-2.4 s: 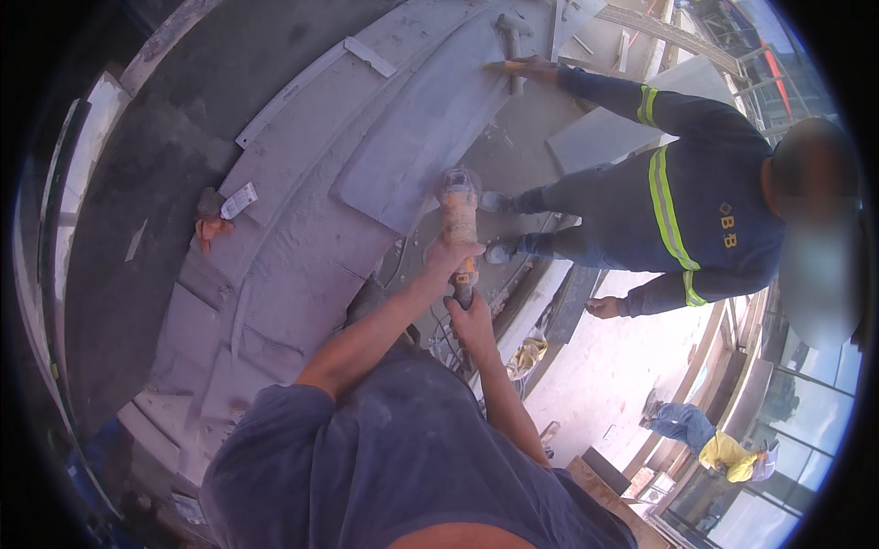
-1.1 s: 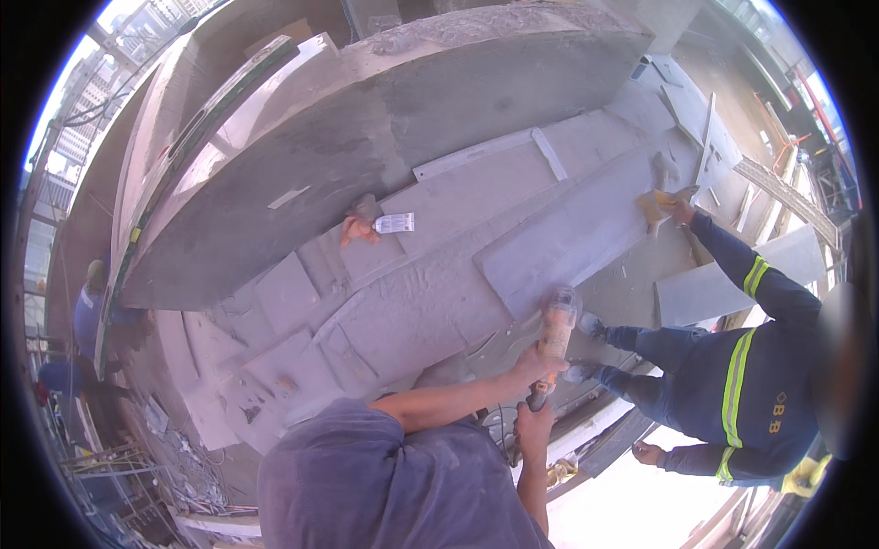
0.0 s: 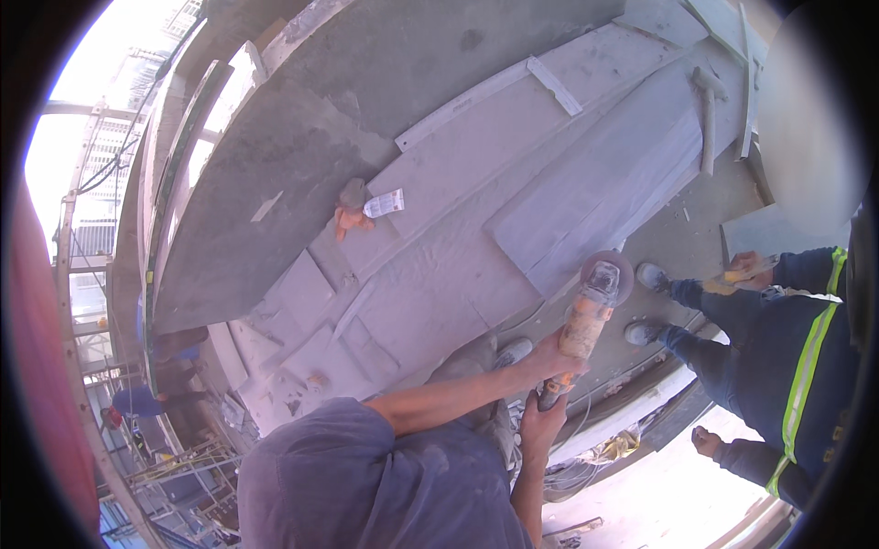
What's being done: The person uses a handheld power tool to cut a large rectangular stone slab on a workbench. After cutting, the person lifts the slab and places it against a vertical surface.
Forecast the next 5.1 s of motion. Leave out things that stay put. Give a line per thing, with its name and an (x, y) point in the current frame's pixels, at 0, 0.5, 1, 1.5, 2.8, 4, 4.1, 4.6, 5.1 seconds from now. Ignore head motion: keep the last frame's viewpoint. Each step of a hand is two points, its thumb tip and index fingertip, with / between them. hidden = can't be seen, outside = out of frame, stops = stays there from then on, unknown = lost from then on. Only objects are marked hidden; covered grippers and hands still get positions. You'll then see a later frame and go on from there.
orange angle grinder: (582, 329) (590, 334) (609, 312) (616, 302) (631, 299) (631, 291) (631, 291) (628, 294) (643, 281)
left hand: (586, 369)/(586, 336) (594, 370)/(594, 342) (614, 350)/(611, 321) (630, 336)/(622, 313) (639, 335)/(634, 311) (644, 321)/(635, 301) (643, 320)/(634, 300) (643, 321)/(632, 296) (659, 308)/(646, 288)
right hand: (533, 393)/(551, 385) (541, 398)/(558, 393) (560, 385)/(576, 376) (580, 381)/(593, 375) (586, 371)/(598, 363) (588, 365)/(599, 353) (589, 365)/(600, 354) (591, 366)/(603, 356) (608, 356)/(611, 354)

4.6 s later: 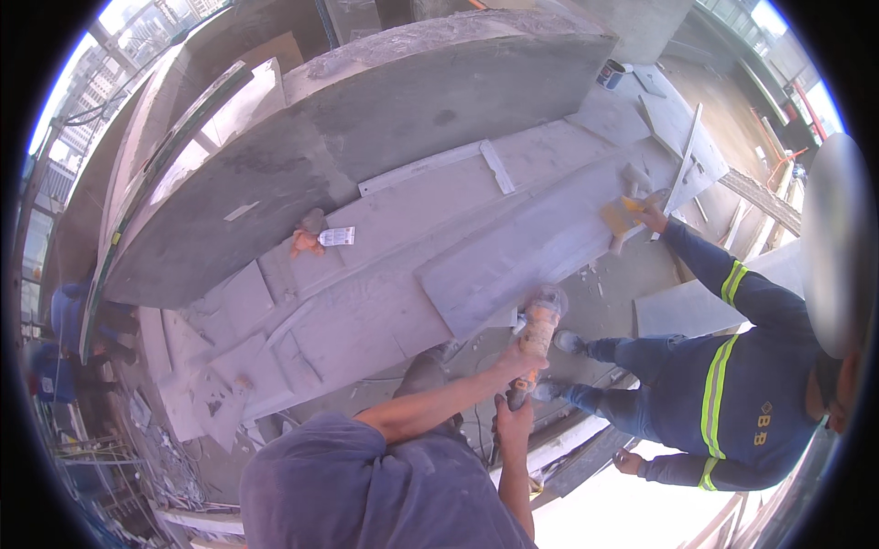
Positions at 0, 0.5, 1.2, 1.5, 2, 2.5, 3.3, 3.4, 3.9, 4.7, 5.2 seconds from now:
orange angle grinder: (534, 340) (548, 330) (543, 325) (543, 327) (541, 328) (541, 329) (542, 324) (542, 323) (547, 319) (557, 308) (545, 324)
left hand: (546, 362)/(538, 343) (560, 351)/(551, 337) (557, 349)/(549, 337) (557, 350)/(548, 338) (554, 355)/(547, 343) (554, 349)/(547, 343) (552, 347)/(545, 338) (553, 347)/(546, 338) (557, 342)/(549, 333) (569, 327)/(561, 319) (558, 342)/(549, 331)
right hand: (499, 396)/(509, 390) (514, 388)/(517, 388) (513, 385)/(517, 381) (512, 387)/(517, 385) (508, 390)/(514, 392) (511, 389)/(516, 386) (511, 384)/(516, 378) (511, 383)/(516, 376) (516, 381)/(520, 377) (529, 367)/(532, 364) (521, 389)/(524, 383)

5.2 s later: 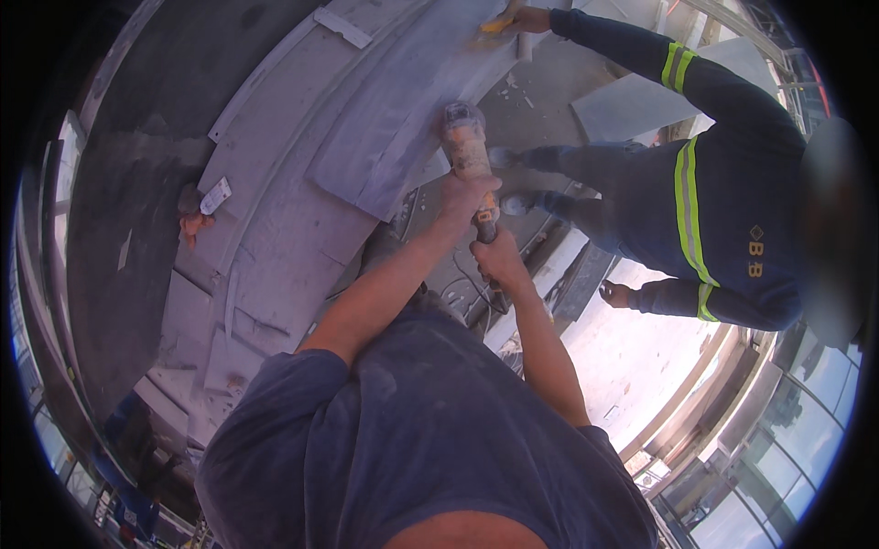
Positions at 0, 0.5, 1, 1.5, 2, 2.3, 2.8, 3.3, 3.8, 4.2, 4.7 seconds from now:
orange angle grinder: (472, 165) (463, 174) (467, 166) (469, 163) (470, 159) (470, 157) (472, 151) (479, 138) (470, 154) (462, 176) (464, 167)
left hand: (496, 180)/(482, 171) (487, 189)/(474, 180) (490, 184)/(475, 174) (494, 179)/(477, 168) (495, 174)/(479, 166) (495, 172)/(480, 164) (497, 165)/(482, 157) (502, 152)/(490, 145) (495, 164)/(482, 156) (486, 188)/(472, 179) (490, 179)/(473, 171)
right hand: (476, 245)/(479, 235) (466, 252)/(469, 241) (468, 247)/(470, 233) (472, 242)/(473, 232) (474, 237)/(475, 229) (474, 235)/(475, 229) (476, 227)/(477, 219) (481, 214)/(481, 211) (477, 232)/(479, 226) (468, 255)/(469, 245) (470, 247)/(470, 237)

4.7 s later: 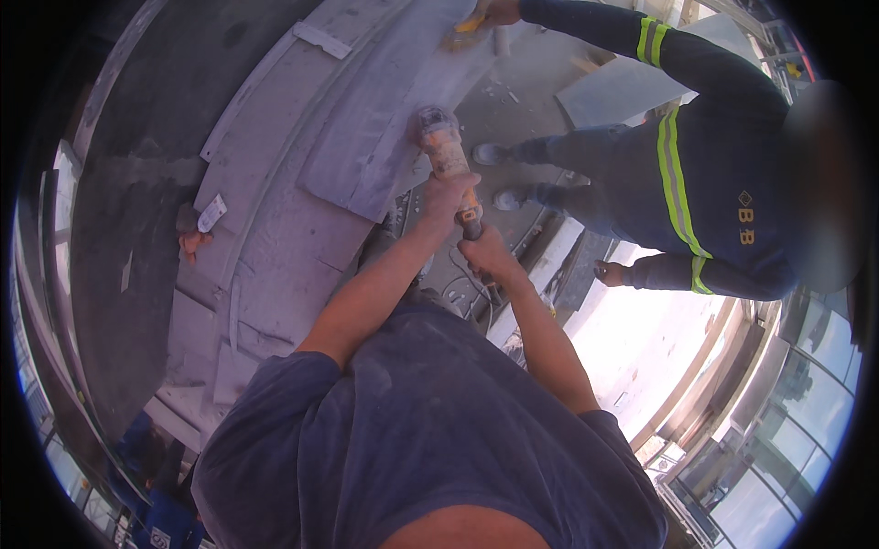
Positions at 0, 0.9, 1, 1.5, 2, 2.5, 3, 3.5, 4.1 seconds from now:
orange angle grinder: (450, 166) (459, 147) (460, 137) (461, 140) (457, 150) (458, 146) (459, 133) (471, 132) (470, 121)
left hand: (476, 175)/(460, 169) (482, 153)/(470, 149) (482, 147)/(470, 143) (485, 147)/(473, 143) (481, 158)/(470, 154) (482, 147)/(467, 144) (482, 134)/(463, 131) (492, 128)/(478, 129) (491, 116)/(479, 116)
right hand: (463, 243)/(462, 234) (468, 222)/(470, 217) (468, 215)/(471, 211) (473, 216)/(476, 213) (470, 226)/(472, 222) (495, 217)/(499, 201) (490, 203)/(494, 187) (496, 207)/(500, 196) (498, 189)/(502, 178)

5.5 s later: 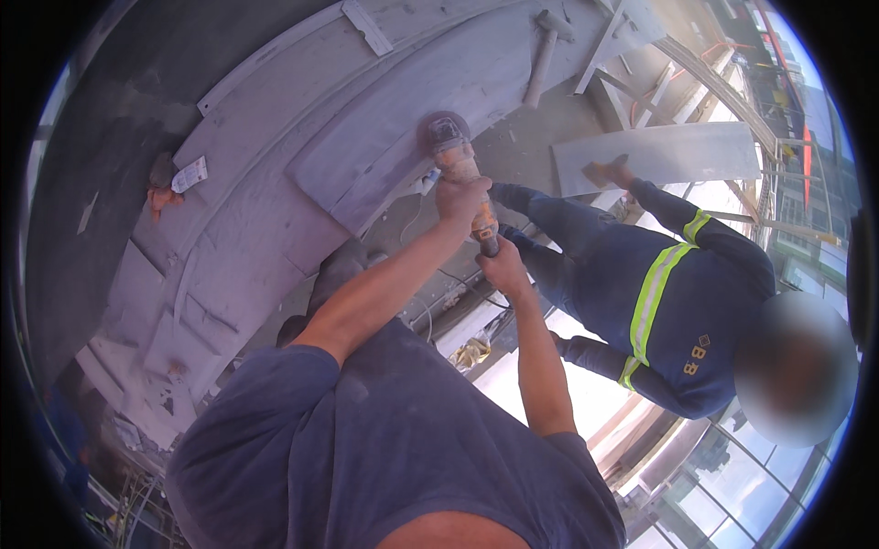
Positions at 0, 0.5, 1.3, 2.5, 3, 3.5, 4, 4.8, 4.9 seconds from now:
orange angle grinder: (464, 178) (491, 154) (463, 245) (175, 362) (144, 338) (147, 336) (148, 342) stops
left hand: (486, 181)/(468, 176) (511, 161)/(491, 157) (476, 219)/(476, 210) (199, 346)/(207, 331) (236, 410)/(238, 402) (218, 395)/(219, 386) (214, 375)/(216, 365) (260, 366)/(261, 356) (271, 363)/(271, 354)
right hand: (481, 257)/(483, 245) (489, 234)/(492, 228) (452, 295)/(454, 290) (252, 352)/(259, 337) (194, 328)/(198, 314) (196, 329)/(196, 313) (204, 333)/(203, 314) (283, 309)/(282, 288) (324, 292)/(327, 278)

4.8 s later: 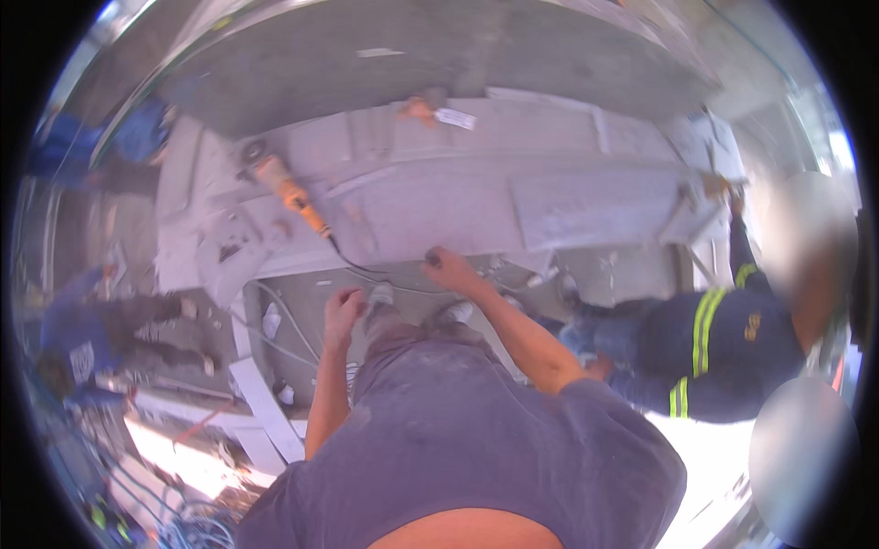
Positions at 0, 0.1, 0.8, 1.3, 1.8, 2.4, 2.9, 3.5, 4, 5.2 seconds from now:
rectangular stone slab: (602, 206) (602, 206) (602, 206) (604, 197) (621, 198) (622, 198) (617, 203) (613, 191) (646, 127) (583, 19)
left hand: (361, 290)/(362, 287) (370, 296)/(371, 293) (515, 245)/(514, 255) (506, 248)/(509, 266) (521, 245)/(514, 251) (516, 196)/(505, 196) (524, 173)/(514, 160) (517, 152)/(506, 142) (560, 58)/(545, 61) outside
right hand: (426, 263)/(431, 251) (468, 276)/(471, 271) (577, 248)/(578, 251) (634, 227)/(650, 237) (656, 204)/(653, 219) (681, 226)/(677, 231) (677, 224)/(670, 231) (685, 221)/(674, 220) (729, 183)/(718, 190) (700, 56)/(698, 63)

